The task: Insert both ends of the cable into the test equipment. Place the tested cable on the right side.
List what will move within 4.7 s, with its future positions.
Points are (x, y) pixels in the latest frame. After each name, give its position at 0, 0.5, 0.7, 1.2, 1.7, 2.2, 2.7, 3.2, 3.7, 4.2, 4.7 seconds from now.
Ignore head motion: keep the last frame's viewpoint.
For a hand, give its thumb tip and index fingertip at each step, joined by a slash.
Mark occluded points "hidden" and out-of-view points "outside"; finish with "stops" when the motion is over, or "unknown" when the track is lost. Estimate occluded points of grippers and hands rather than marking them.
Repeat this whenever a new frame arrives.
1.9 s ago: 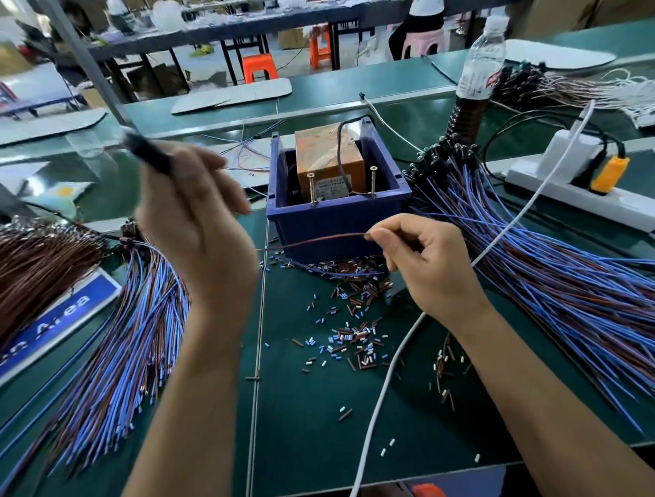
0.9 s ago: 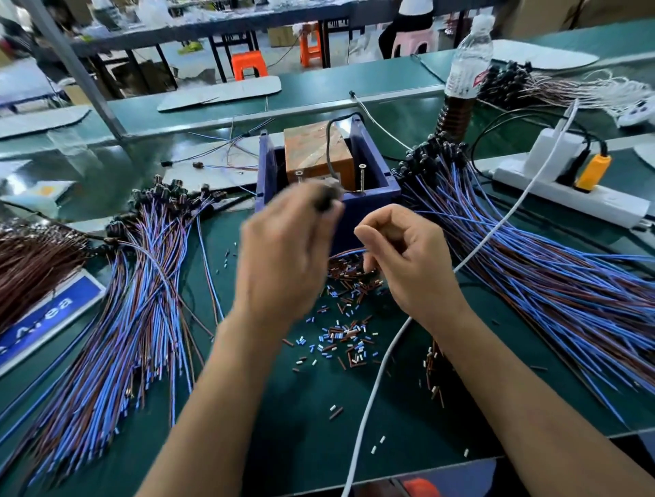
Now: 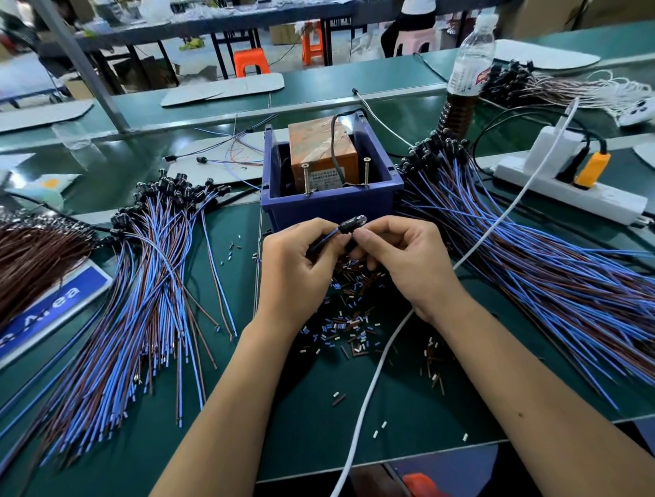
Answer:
blue and brown cable with bulb socket: (327, 237) (310, 232) (323, 239) (334, 234) (315, 260) (315, 264) (316, 266) (342, 283) outside (520, 190) hidden
left hand: (343, 233)/(342, 242) (322, 229)/(325, 244) (336, 239)/(336, 252) (343, 235)/(348, 247) (300, 208)/(302, 209) (294, 205)/(294, 198) (296, 206)/(297, 196) (326, 198)/(330, 193) (617, 223)/(644, 221) (514, 171)/(533, 162) (476, 176)/(456, 211)
right hand: (357, 234)/(353, 240) (378, 219)/(377, 227) (362, 229)/(356, 236) (353, 236)/(353, 233) (379, 213)/(378, 218) (391, 179)/(382, 180) (380, 184)/(376, 177) (413, 199)/(409, 192) outside (538, 216)/(549, 189) (498, 225)/(507, 220)

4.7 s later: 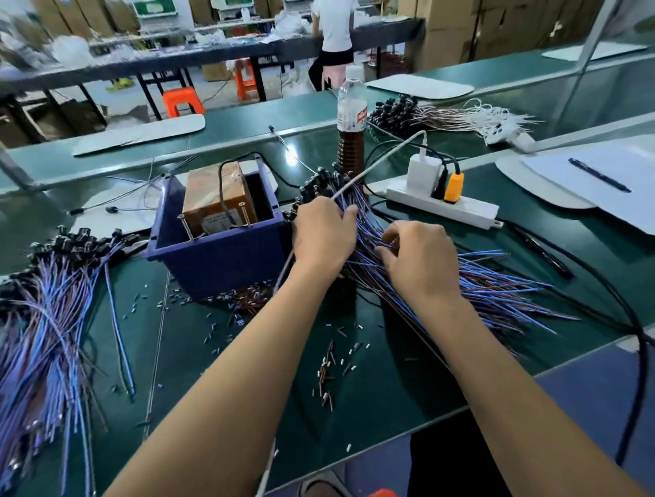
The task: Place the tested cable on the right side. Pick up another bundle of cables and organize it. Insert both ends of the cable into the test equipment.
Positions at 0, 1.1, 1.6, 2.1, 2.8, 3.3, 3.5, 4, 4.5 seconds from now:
blue and brown cable with bulb socket: hidden hidden (86, 320) (90, 312) (220, 259) (223, 279) (206, 277) (217, 283) (202, 268)
left hand: (354, 204)/(342, 236) (15, 289)/(26, 287) (37, 266)/(24, 270) outside (221, 258)/(216, 285) (231, 272)/(230, 277) (215, 266)/(210, 282) (231, 271)/(235, 282) (211, 264)/(215, 278)
right hand: (377, 245)/(384, 239) (89, 351)/(141, 343) (102, 334)/(104, 360) (239, 289)/(238, 289) (236, 270)/(235, 273) (249, 252)/(246, 268) (272, 239)/(267, 247) (237, 267)/(239, 269) (269, 239)/(268, 248)

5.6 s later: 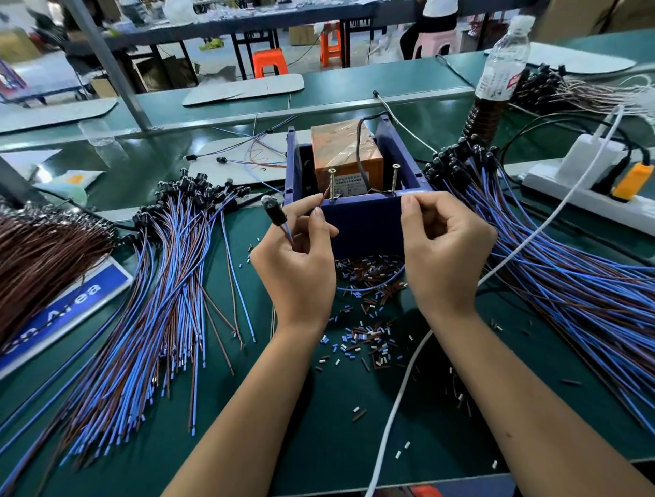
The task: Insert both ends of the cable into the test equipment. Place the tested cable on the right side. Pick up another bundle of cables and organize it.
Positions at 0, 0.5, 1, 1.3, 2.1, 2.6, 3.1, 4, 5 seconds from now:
blue and brown cable with bulb socket: (342, 288) (340, 295) (365, 297) (565, 217) (545, 186) hidden hidden hidden hidden
blue and brown cable with bulb socket: hidden hidden hidden hidden hidden hidden hidden (253, 278) (256, 308)
left hand: (312, 211)/(319, 200) (313, 216)/(320, 204) (336, 210)/(344, 201) (554, 218)/(559, 229) (517, 163)/(529, 157) (497, 203)/(482, 215) (237, 207)/(235, 219) (242, 223)/(253, 230) (246, 237)/(238, 238)
right hand: (415, 193)/(403, 208) (405, 190)/(394, 210) (441, 200)/(428, 216) (603, 226)/(585, 235) (585, 211)/(577, 221) (542, 240)/(557, 241) (324, 289)/(342, 293) (241, 242)/(235, 272) (248, 329)/(279, 348)

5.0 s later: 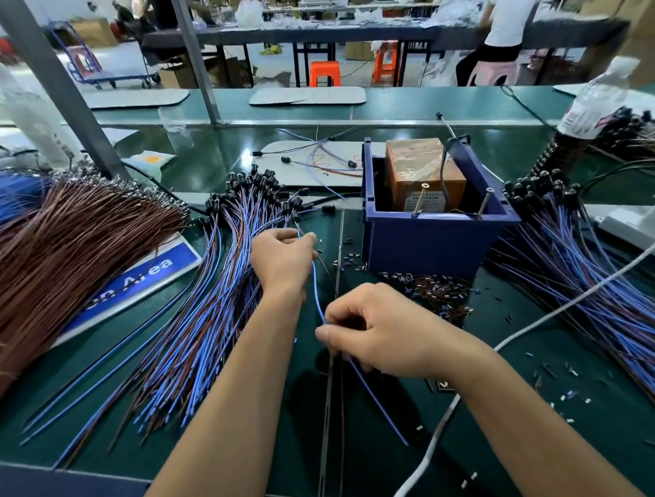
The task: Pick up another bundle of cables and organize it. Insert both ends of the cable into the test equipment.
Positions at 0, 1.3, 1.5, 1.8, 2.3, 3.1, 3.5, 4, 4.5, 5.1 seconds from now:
blue and brown cable with bulb socket: (319, 307) (418, 253) (421, 264) (403, 254) (413, 265) (414, 262) (399, 232) (422, 242) (392, 282) (406, 278)
left hand: (312, 236)/(303, 236) (414, 242)/(420, 232) (417, 258)/(425, 258) (394, 258)/(404, 264) (415, 268)/(420, 276) (416, 264)/(418, 276) (397, 244)/(401, 257) (420, 252)/(423, 263) (355, 207)/(362, 217) (387, 221)/(395, 222)
right hand: (320, 327)/(348, 350) (432, 262)/(431, 273) (431, 265)/(430, 266) (441, 259)/(444, 264) (432, 267)/(432, 271) (441, 256)/(443, 266) (434, 266)/(435, 265) (437, 255)/(431, 254) (480, 232)/(479, 245) (512, 225)/(507, 225)

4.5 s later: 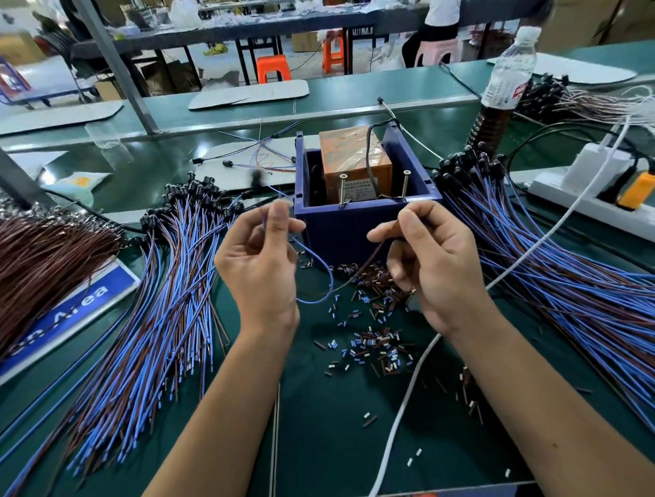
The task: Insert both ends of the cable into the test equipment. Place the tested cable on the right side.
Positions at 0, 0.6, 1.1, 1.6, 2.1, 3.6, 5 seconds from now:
blue and brown cable with bulb socket: (325, 277) (341, 270) (346, 271) (346, 270) (354, 267) (539, 215) hidden
left hand: (277, 207)/(286, 216) (315, 216)/(321, 217) (323, 215)/(332, 213) (326, 217)/(333, 215) (338, 215)/(349, 220) (512, 189)/(511, 199) (201, 241)/(190, 244)
right hand: (404, 215)/(403, 228) (433, 203)/(428, 204) (421, 202)/(410, 201) (421, 203)/(410, 201) (444, 213)/(433, 210) (556, 251)/(555, 243) (235, 290)/(243, 277)

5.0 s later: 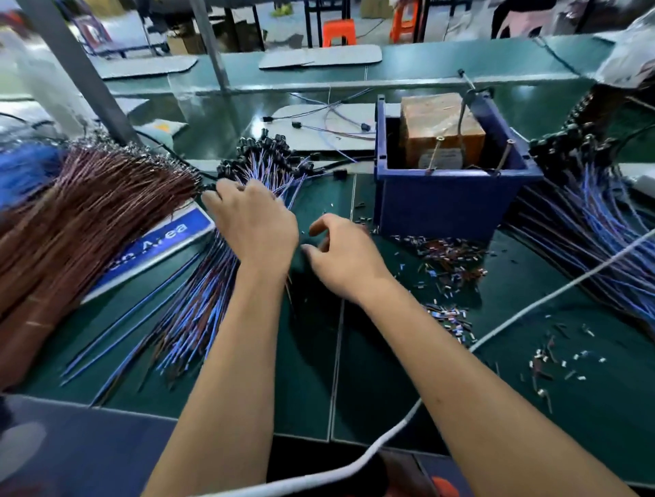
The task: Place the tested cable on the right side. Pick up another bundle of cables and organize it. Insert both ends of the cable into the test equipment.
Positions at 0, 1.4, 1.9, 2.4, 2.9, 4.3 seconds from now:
blue and brown cable with bulb socket: hidden (391, 225) (442, 232) (432, 236) (431, 231) (438, 225)
left hand: (275, 193)/(263, 195) (377, 108)/(371, 136) (471, 231)/(457, 227) (443, 236)/(451, 235) (443, 232)/(438, 242) (469, 214)/(471, 212)
right hand: (302, 244)/(309, 233) (479, 220)/(475, 229) (465, 231)/(464, 235) (463, 232)/(461, 239) (461, 232)/(461, 245) (450, 221)/(440, 219)

